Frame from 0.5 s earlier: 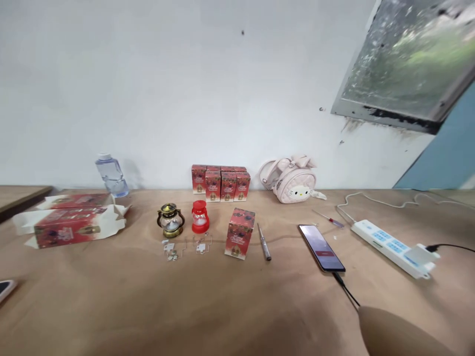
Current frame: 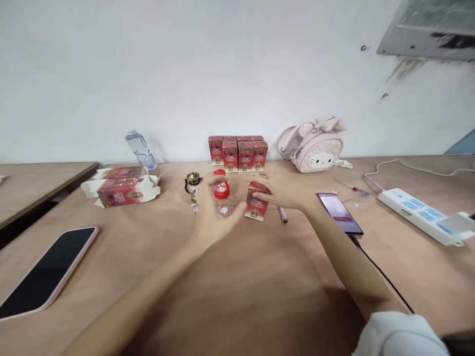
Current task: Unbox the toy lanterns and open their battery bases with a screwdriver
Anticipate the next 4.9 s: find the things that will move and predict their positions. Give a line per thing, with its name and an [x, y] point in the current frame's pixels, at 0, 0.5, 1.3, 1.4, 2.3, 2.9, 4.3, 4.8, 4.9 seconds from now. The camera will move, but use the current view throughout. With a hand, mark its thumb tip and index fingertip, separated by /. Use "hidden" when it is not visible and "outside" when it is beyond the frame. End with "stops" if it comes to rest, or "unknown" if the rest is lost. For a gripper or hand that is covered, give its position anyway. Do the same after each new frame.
red cardboard lantern box: [258, 202] [247, 198] [232, 219] [228, 221] [232, 217] [237, 217] [214, 191] [217, 207] [211, 205]
left hand: [242, 205]/[224, 180] [243, 216]/[236, 197] [229, 230]/[228, 205] [227, 232]/[227, 208] [228, 231]/[227, 211] [229, 232]/[231, 213] [216, 217]/[195, 202] [219, 227]/[199, 207] [207, 225]/[198, 208]
right hand: [254, 194]/[246, 183] [248, 185]/[243, 185] [266, 185]/[256, 181] [270, 198]/[259, 196] [253, 225]/[254, 226] [252, 220]/[253, 223] [256, 173]/[255, 175] [258, 179]/[256, 174] [255, 204]/[252, 195]

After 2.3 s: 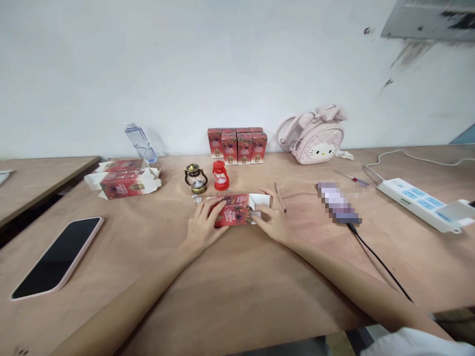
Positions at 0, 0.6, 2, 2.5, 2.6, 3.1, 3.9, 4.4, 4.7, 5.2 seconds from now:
red cardboard lantern box: [233, 210] [237, 209] [212, 186] [215, 202] [210, 201] [210, 206] [206, 205] [204, 206] stops
left hand: [228, 220]/[227, 201] [229, 221]/[231, 202] [216, 206]/[195, 192] [219, 216]/[199, 197] [207, 214]/[198, 198] [210, 213]/[214, 209] [205, 211]/[215, 210] [199, 208]/[213, 205] [196, 208]/[214, 208] [198, 210]/[212, 212]
right hand: [252, 214]/[253, 215] [251, 210]/[252, 213] [255, 163]/[254, 165] [257, 169]/[255, 165] [254, 193]/[251, 184] [232, 230]/[233, 223] [235, 234]/[239, 230] [242, 226]/[227, 218] [241, 222]/[228, 213] [241, 223]/[228, 213]

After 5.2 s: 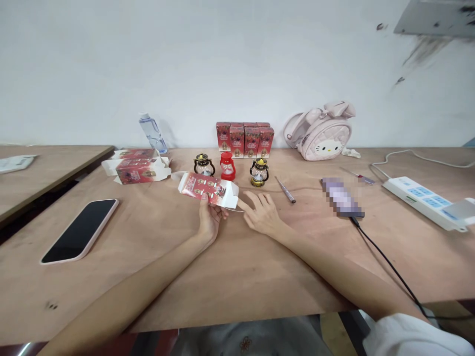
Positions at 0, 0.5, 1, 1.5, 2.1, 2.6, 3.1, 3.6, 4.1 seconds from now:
red cardboard lantern box: [209, 190] [224, 194] [234, 206] [154, 167] [128, 147] stops
black and gold toy lantern: [259, 172] [259, 172] [259, 172] [259, 172] [259, 172] [257, 171] [236, 207] [230, 205] [227, 209]
left hand: [207, 193]/[219, 197] [226, 201]/[222, 200] [238, 208]/[232, 208] [156, 164]/[152, 164] [131, 146]/[114, 149] [211, 210]/[213, 198] [236, 214]/[232, 200] [228, 209]/[220, 204] [217, 200]/[214, 202]
right hand: [246, 210]/[234, 200] [256, 211]/[247, 189] [239, 220]/[239, 214] [245, 201]/[239, 212] [246, 204]/[243, 210] [253, 180]/[251, 166] [244, 201]/[242, 197] [244, 205]/[241, 212] [249, 194]/[248, 204]

